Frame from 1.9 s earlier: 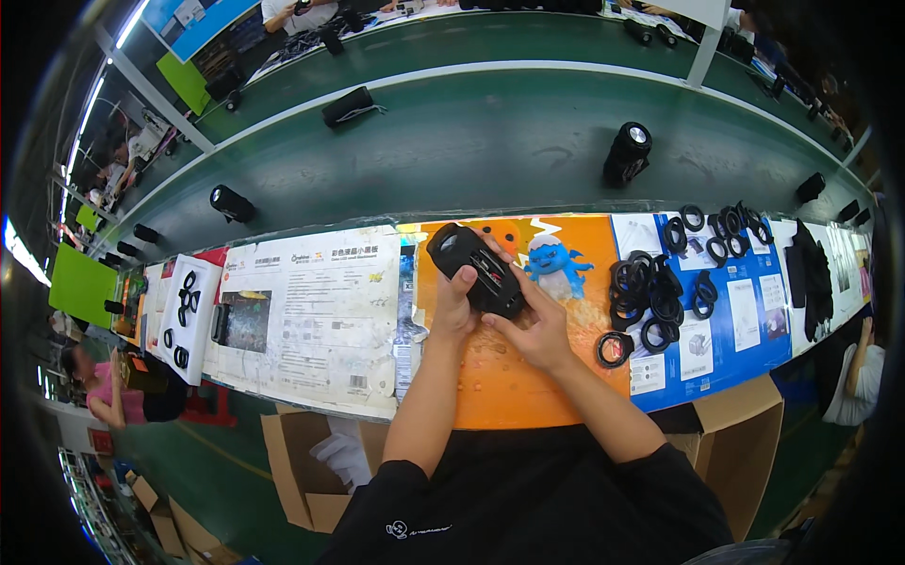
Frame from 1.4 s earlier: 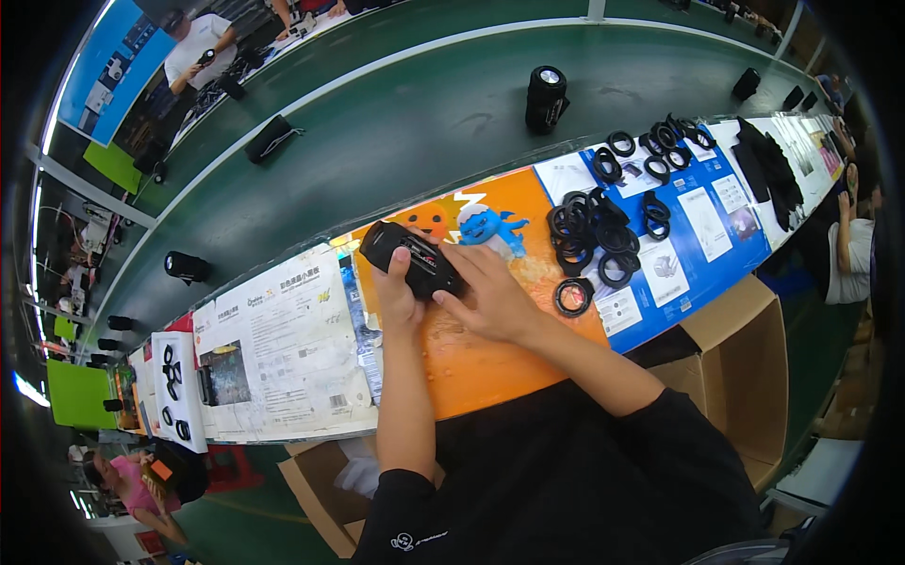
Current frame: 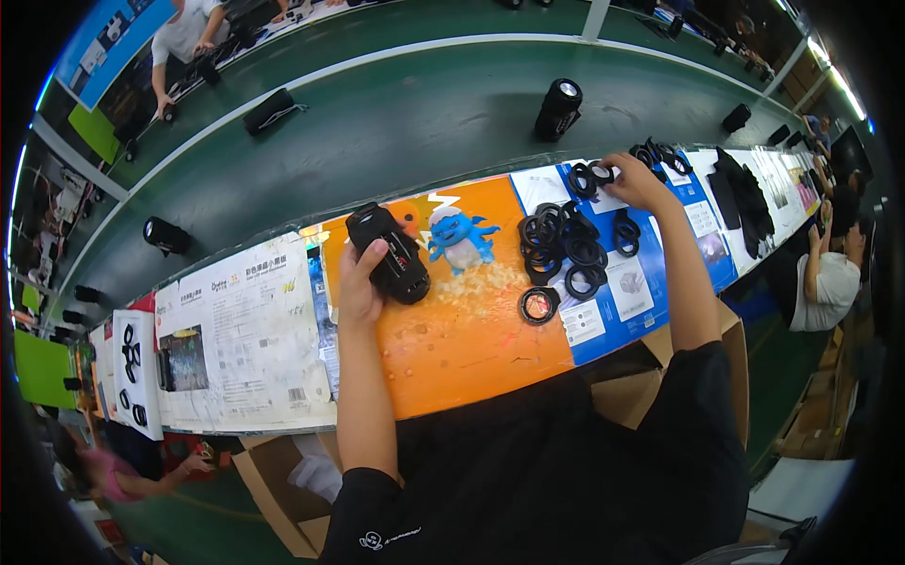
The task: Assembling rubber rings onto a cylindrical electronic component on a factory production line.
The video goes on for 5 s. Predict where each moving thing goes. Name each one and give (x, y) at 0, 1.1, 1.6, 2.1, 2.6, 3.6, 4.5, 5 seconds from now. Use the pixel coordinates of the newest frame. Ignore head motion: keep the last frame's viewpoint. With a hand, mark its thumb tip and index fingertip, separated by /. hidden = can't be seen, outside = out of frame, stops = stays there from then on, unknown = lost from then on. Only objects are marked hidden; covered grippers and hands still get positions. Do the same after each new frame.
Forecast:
black cylindrical speaker: (389, 253) (387, 255) (373, 261) (381, 259) (388, 262) (384, 263) (408, 264) (412, 264)
black rubber ring: (602, 172) (453, 246) (459, 236) (459, 236) (459, 236) (452, 237) (402, 239) (406, 235)
left hand: (383, 239)/(386, 214) (371, 229)/(390, 218) (366, 239)/(359, 214) (361, 252)/(379, 218) (388, 261)/(391, 225) (378, 246)/(385, 227) (429, 269)/(412, 229) (434, 269)/(415, 226)
right hand: (612, 186)/(604, 167) (448, 257)/(447, 241) (401, 304)/(412, 253) (404, 308)/(415, 249) (410, 310)/(423, 254) (450, 259)/(443, 232) (414, 216)/(411, 221) (429, 239)/(425, 232)

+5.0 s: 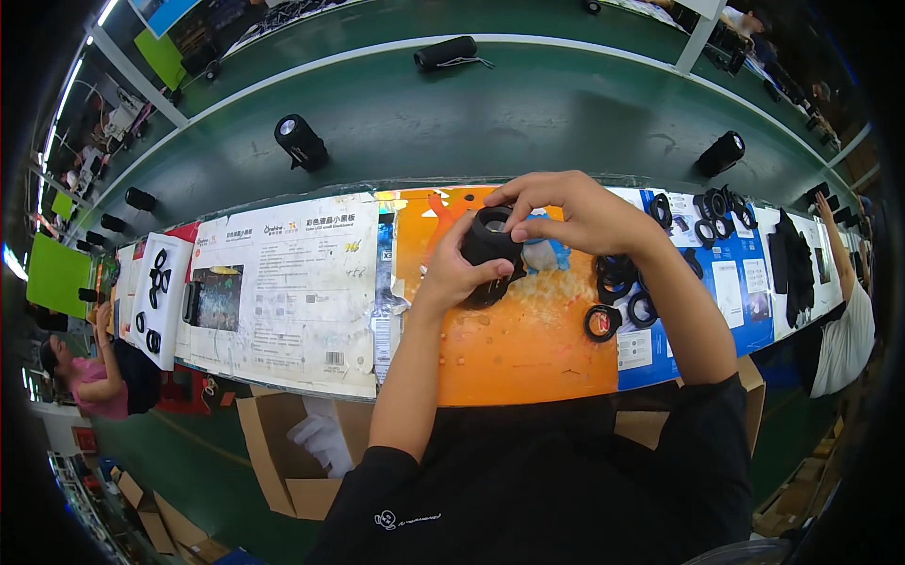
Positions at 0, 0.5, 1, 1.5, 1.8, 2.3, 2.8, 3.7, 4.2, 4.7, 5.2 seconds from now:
black cylindrical speaker: (491, 254) (487, 253) (484, 250) (532, 259) (538, 267) (514, 252) (450, 244) (488, 135) (490, 126) stops
black rubber ring: (496, 225) (493, 220) (488, 221) (499, 228) (506, 232) (516, 239) (425, 208) (500, 118) (474, 105) stops
black cylindrical speaker: (300, 143) (300, 143) (300, 143) (300, 143) (300, 143) (300, 143) (300, 143) (300, 143) (300, 143) (338, 140) (243, 239)
left hand: (515, 264)/(500, 217) (507, 255)/(496, 207) (511, 260)/(498, 204) (554, 289)/(536, 242) (564, 300)/(548, 253) (531, 262)/(518, 226) (405, 203)/(471, 195) (490, 218)/(466, 174) (505, 225)/(475, 174) (466, 212)/(419, 173) (468, 205)/(409, 178)
right hand: (521, 234)/(516, 225) (521, 244)/(482, 226) (521, 255)/(480, 241) (502, 229)/(494, 233) (517, 238)/(512, 247) (527, 195)/(498, 214) (517, 236)/(482, 238) (525, 129)/(525, 99) (460, 121)/(455, 85) (410, 130)/(419, 87) (460, 186)/(471, 116)

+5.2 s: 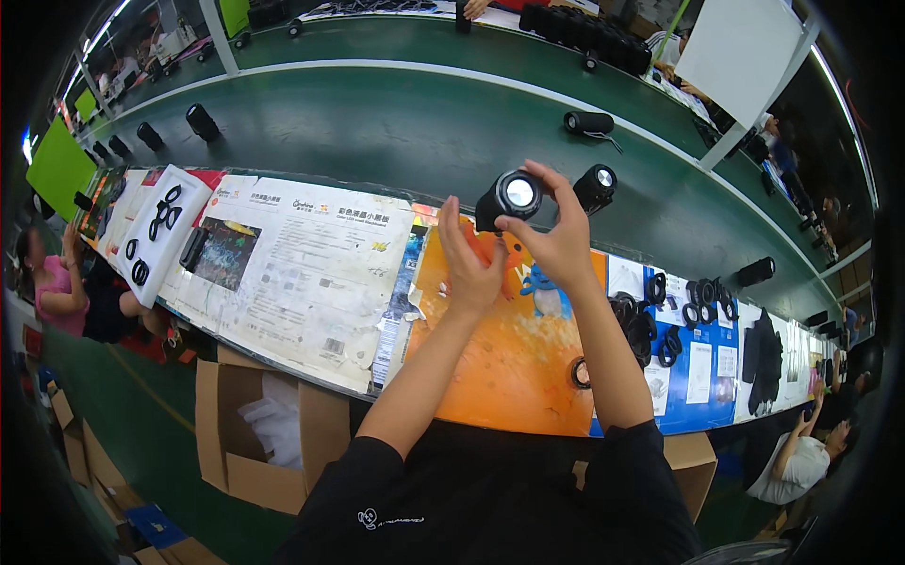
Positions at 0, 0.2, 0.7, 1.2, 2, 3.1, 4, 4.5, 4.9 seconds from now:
black cylindrical speaker: (508, 201) (512, 223) (547, 258) (508, 248) (154, 257) (195, 198) stops
left hand: (497, 239)/(454, 199) (510, 248)/(466, 200) (525, 281)/(526, 234) (522, 281)/(501, 232) (174, 243)/(146, 250) (201, 214)/(171, 210) (201, 242)/(184, 242) (194, 253)/(171, 249) (197, 245)/(174, 244)
right hand: (503, 221)/(531, 163) (510, 242)/(539, 184) (567, 249)/(541, 235) (547, 231)/(547, 198) (370, 351)/(363, 319) (368, 349)/(363, 321) (372, 350)/(363, 323) (363, 354)/(354, 324) (362, 352)/(355, 323)

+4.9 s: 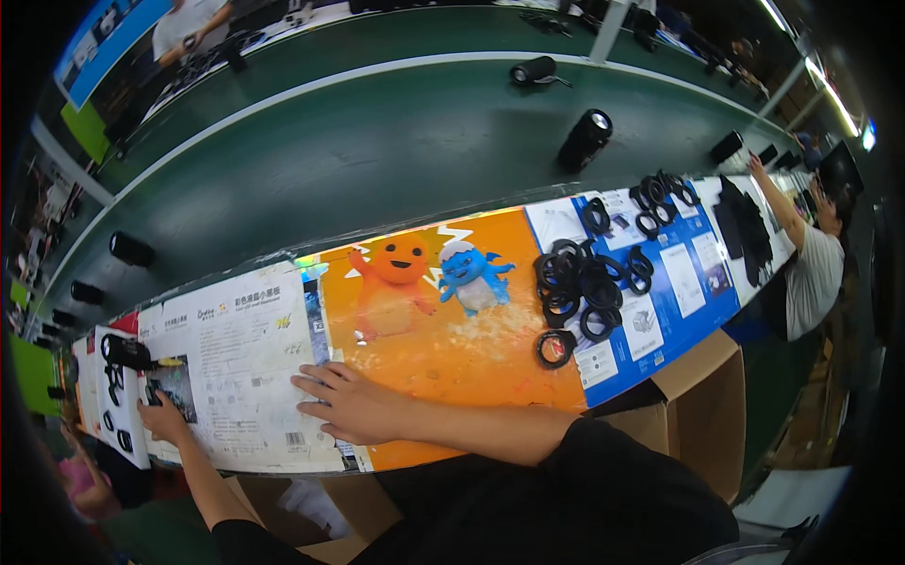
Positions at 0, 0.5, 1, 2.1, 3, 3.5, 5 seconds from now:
black cylindrical speaker: (131, 250) (131, 250) (131, 250) (131, 250) (137, 326) (125, 330) hidden
left hand: (153, 390)/(136, 400) (150, 389)/(138, 395) (159, 391)/(142, 400) (148, 253)/(128, 251) (133, 331)/(120, 300) (196, 242)/(191, 238) (283, 264)/(280, 264)
right hand: (324, 430)/(302, 407) (330, 430)/(304, 407) (332, 426)/(310, 405) (331, 419)/(309, 405) (328, 415)/(309, 403) (329, 410)/(311, 400) (325, 401)/(308, 393)

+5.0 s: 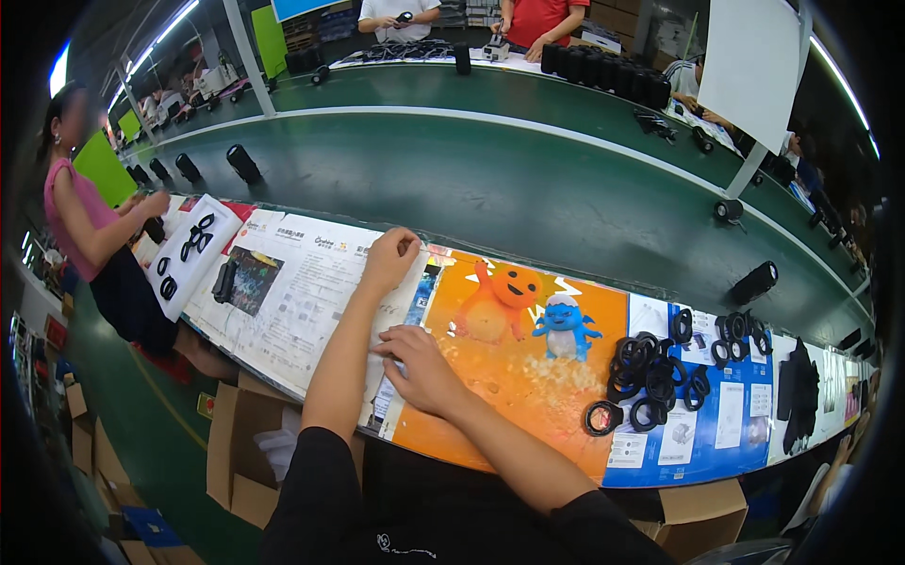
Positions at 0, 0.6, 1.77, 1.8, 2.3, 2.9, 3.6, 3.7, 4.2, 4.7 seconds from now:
left hand: (416, 242)/(413, 241) (413, 245)/(417, 243) (441, 242)/(427, 199) (440, 244)/(426, 199) (454, 302)/(447, 216) (471, 299)/(462, 226) (437, 314)/(434, 233) (437, 312)/(434, 232) (436, 312)/(421, 227) (443, 334)/(423, 259)
right hand: (389, 363)/(380, 348) (390, 362)/(383, 350) (399, 334)/(423, 298) (399, 333)/(426, 296) (406, 324)/(445, 278) (401, 324)/(414, 318) (403, 327)/(431, 276) (403, 328)/(425, 276) (397, 325)/(425, 272) (398, 336)/(430, 275)

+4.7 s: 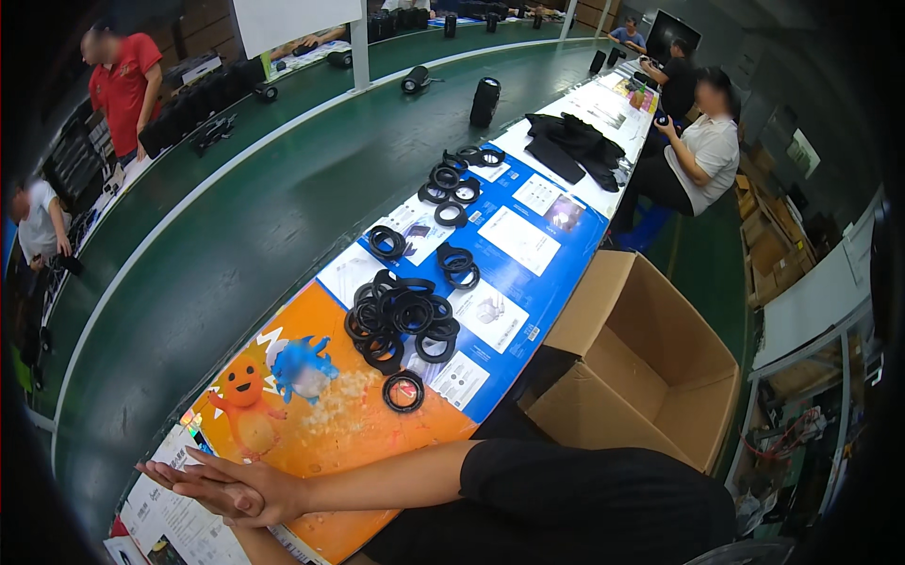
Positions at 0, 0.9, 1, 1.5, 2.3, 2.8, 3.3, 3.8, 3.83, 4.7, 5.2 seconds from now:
left hand: (237, 491)/(163, 471) (216, 456)/(173, 423) (218, 433)/(196, 406) (237, 442)/(234, 436) (235, 456)/(220, 429) (234, 462)/(223, 434) (228, 450)/(230, 446) (222, 443)/(227, 444) stops
right hand: (233, 516)/(189, 461) (220, 500)/(206, 482) (222, 490)/(223, 492) (227, 493)/(243, 484) (234, 494)/(228, 478) (232, 496)/(228, 483) (229, 492)/(237, 476) (228, 492)/(235, 476) (228, 492)/(235, 476) (222, 499)/(235, 488) (225, 492)/(229, 477)

